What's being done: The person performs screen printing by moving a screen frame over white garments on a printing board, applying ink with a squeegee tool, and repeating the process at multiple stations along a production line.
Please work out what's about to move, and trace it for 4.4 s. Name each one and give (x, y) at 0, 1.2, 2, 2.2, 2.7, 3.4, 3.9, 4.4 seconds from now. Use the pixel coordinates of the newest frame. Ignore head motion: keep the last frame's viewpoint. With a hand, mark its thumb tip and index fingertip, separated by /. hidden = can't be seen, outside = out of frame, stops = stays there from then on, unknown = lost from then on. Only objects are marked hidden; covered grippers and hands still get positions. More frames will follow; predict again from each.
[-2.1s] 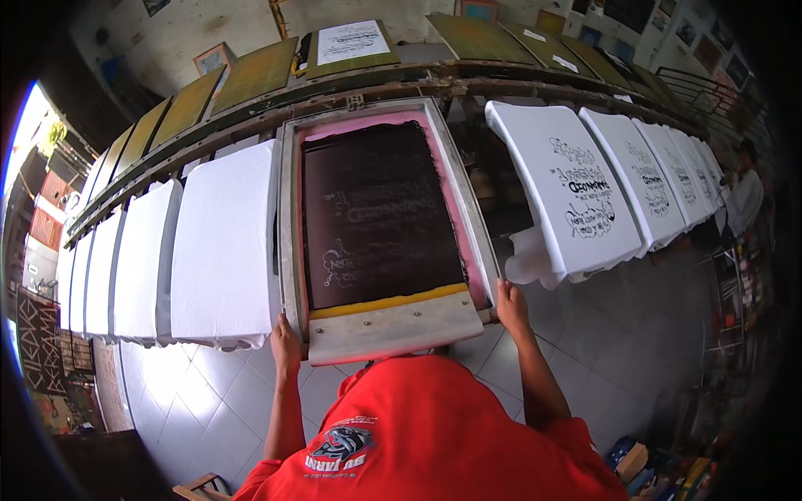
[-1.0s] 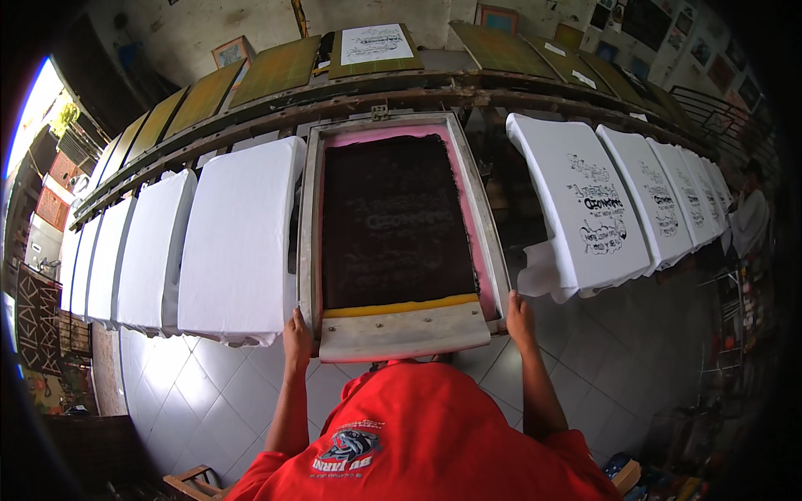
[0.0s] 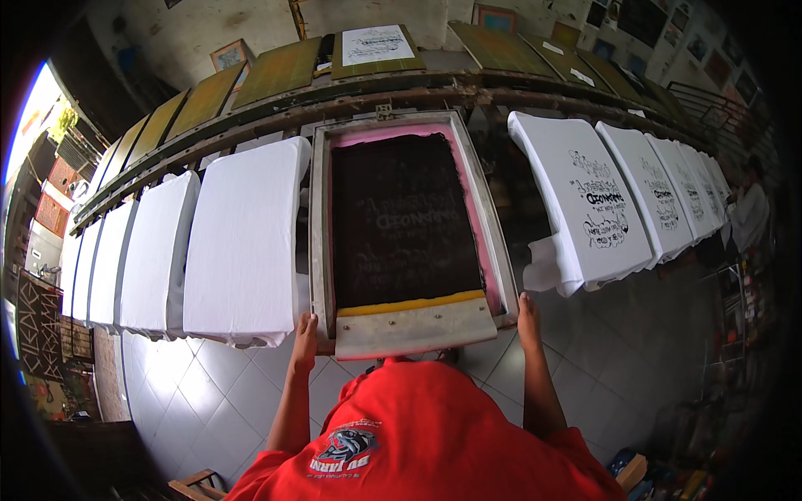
metal squeegee with yellow blade: (415, 326) (415, 326) (415, 326) (415, 326) (411, 326) (401, 314) (410, 304) (393, 147)
left hand: (312, 315)/(318, 312) (313, 319)/(313, 310) (300, 317)/(308, 314) (293, 321)/(305, 317) (302, 321)/(307, 314) (309, 330)/(314, 325) (356, 321)/(353, 298) (335, 160)/(340, 147)
right hand: (523, 294)/(517, 301) (522, 296)/(512, 303) (521, 294)/(512, 296) (508, 314)/(520, 292) (470, 338)/(463, 321) (469, 319)/(467, 295) (475, 300)/(474, 286) (450, 148)/(449, 137)

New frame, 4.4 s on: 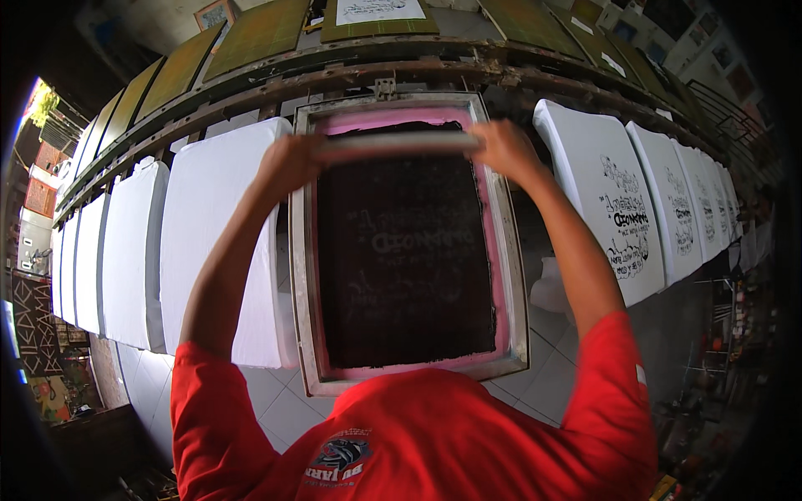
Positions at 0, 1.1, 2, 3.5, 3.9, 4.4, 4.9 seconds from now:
metal squeegee with yellow blade: (396, 147) (395, 148) (411, 332) (413, 362) (413, 371) (405, 274) (398, 163)
left hand: (319, 164)/(325, 144) (333, 163)/(332, 152) (338, 351)/(335, 340) (346, 380)/(350, 372) (342, 389)/(346, 380) (332, 287)/(339, 275) (331, 175)/(334, 168)
right hand: (471, 155)/(471, 140) (456, 151)/(457, 140) (483, 335)/(493, 326) (490, 359)/(486, 353) (491, 366)/(486, 361) (488, 271)/(481, 263) (467, 162)/(461, 149)

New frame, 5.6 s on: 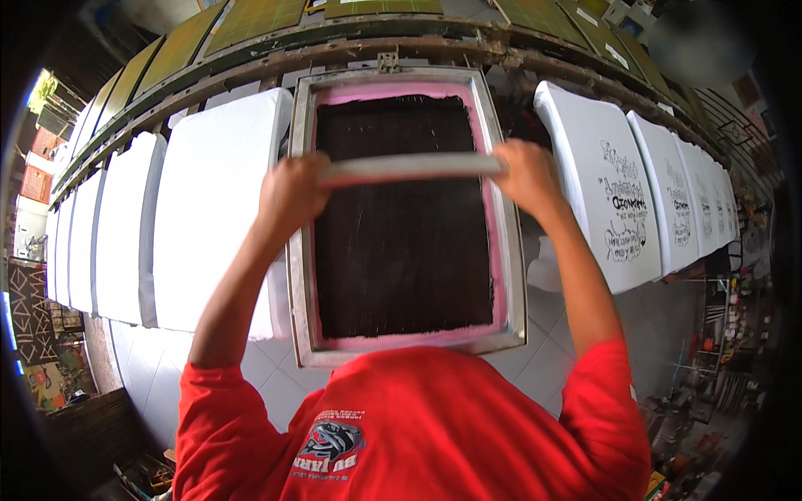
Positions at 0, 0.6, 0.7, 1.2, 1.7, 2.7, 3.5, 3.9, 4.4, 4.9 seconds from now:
metal squeegee with yellow blade: (410, 168) (410, 332) (410, 314) (411, 330) (405, 217) (409, 127) (412, 336) stops
left hand: (320, 188)/(322, 173) (337, 347)/(341, 341) (333, 328)/(338, 319) (336, 344)/(342, 332) (328, 227)/(337, 216) (323, 143)/(325, 126) (347, 353)/(348, 342) (357, 363)/(352, 347) (358, 362)/(352, 343) (328, 345)/(292, 316)
right hand: (493, 174)/(498, 162) (491, 328)/(484, 321) (491, 313)/(486, 304) (493, 327)/(487, 318) (489, 217)/(480, 205) (487, 131)/(493, 120) (489, 334)/(485, 326) (463, 356)/(482, 333) (462, 360)/(481, 333) (520, 307)/(517, 307)

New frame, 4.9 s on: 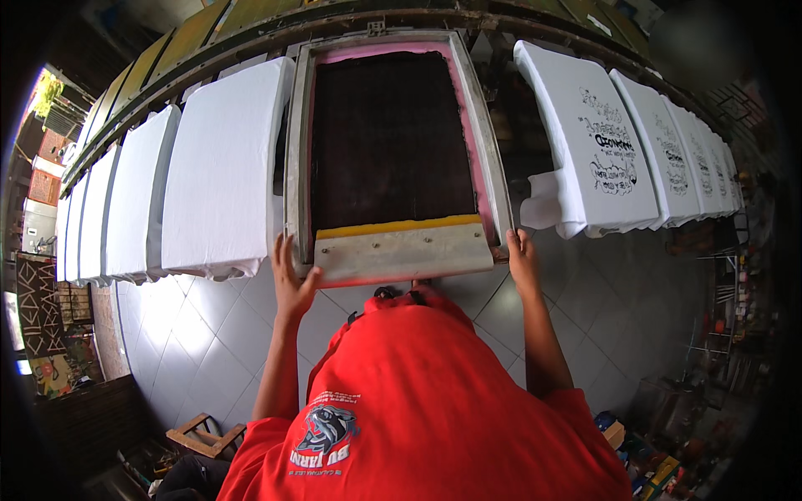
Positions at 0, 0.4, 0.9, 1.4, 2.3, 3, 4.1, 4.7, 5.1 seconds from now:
metal screen printing frame with black ink: (392, 143) (390, 139) (390, 140) (231, 162) (204, 183) (204, 179) (199, 178) (195, 169) (195, 169)
metal squeegee with yellow blade: (402, 252) (401, 251) (398, 257) (238, 284) (196, 285) (189, 281) (185, 275) stops
left hand: (321, 264)/(289, 237) (287, 239)/(291, 256) (273, 239)/(283, 260) (162, 285)/(158, 278) (145, 272)/(155, 270) (149, 264)/(162, 272) (143, 257)/(147, 255) (200, 354)/(202, 363) (226, 358)/(229, 367)
right hand: (510, 231)/(510, 237) (517, 216)/(510, 233) (524, 220)/(520, 229) (318, 231)/(330, 245) (255, 252)/(267, 265) (271, 250)/(284, 262) (255, 259)/(279, 251) (449, 262)/(475, 234) (437, 260)/(451, 225)

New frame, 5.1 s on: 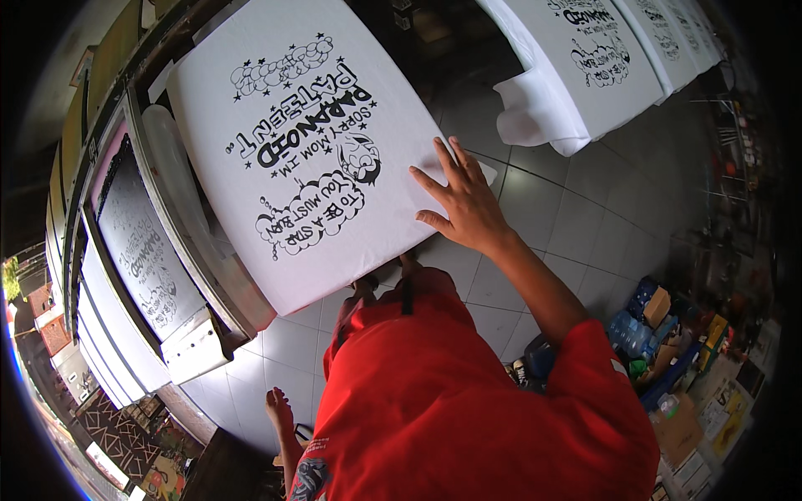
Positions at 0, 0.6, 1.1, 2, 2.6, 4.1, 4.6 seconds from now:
metal screen printing frame with black ink: (145, 248) (145, 248) (145, 248) (145, 248) (154, 247) (172, 254) (176, 243)
left hand: (273, 387)/(281, 392) (276, 377)/(285, 383) (335, 385)/(333, 385) (259, 405)/(264, 404) (158, 342)/(159, 333) (172, 353)/(185, 352) (172, 345)/(184, 344)
right hand: (417, 216)/(416, 169) (424, 205)/(430, 157) (509, 236)/(511, 230) (405, 311)/(411, 310) (235, 284)/(254, 256) (254, 298)/(277, 278) (259, 289)/(281, 270)

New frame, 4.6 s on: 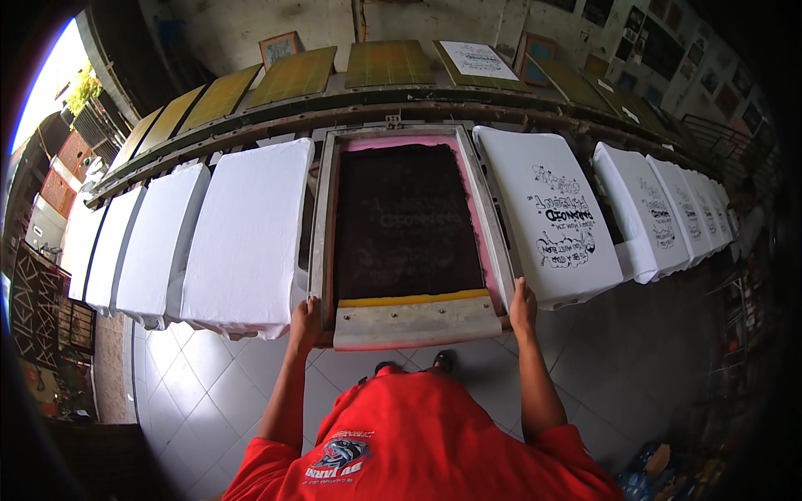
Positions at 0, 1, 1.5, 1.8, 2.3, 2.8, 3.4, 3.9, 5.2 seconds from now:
metal squeegee with yellow blade: (416, 321) (416, 321) (416, 321) (411, 323) (408, 314) (411, 283) (401, 142) (399, 166) (413, 285)
left hand: (311, 297)/(315, 309) (311, 304)/(305, 302) (303, 312)/(303, 315) (305, 311)/(311, 315) (311, 312)/(310, 310) (344, 296)/(348, 282) (349, 148)/(356, 141) (349, 175)/(349, 170) (345, 295)/(353, 284)
right hand: (521, 278)/(516, 284) (514, 280)/(512, 279) (516, 302)/(521, 294) (473, 347)/(472, 320) (484, 329)/(477, 307) (484, 287)/(484, 276) (445, 147)/(448, 137) (450, 170)/(453, 159) (483, 281)/(482, 271)

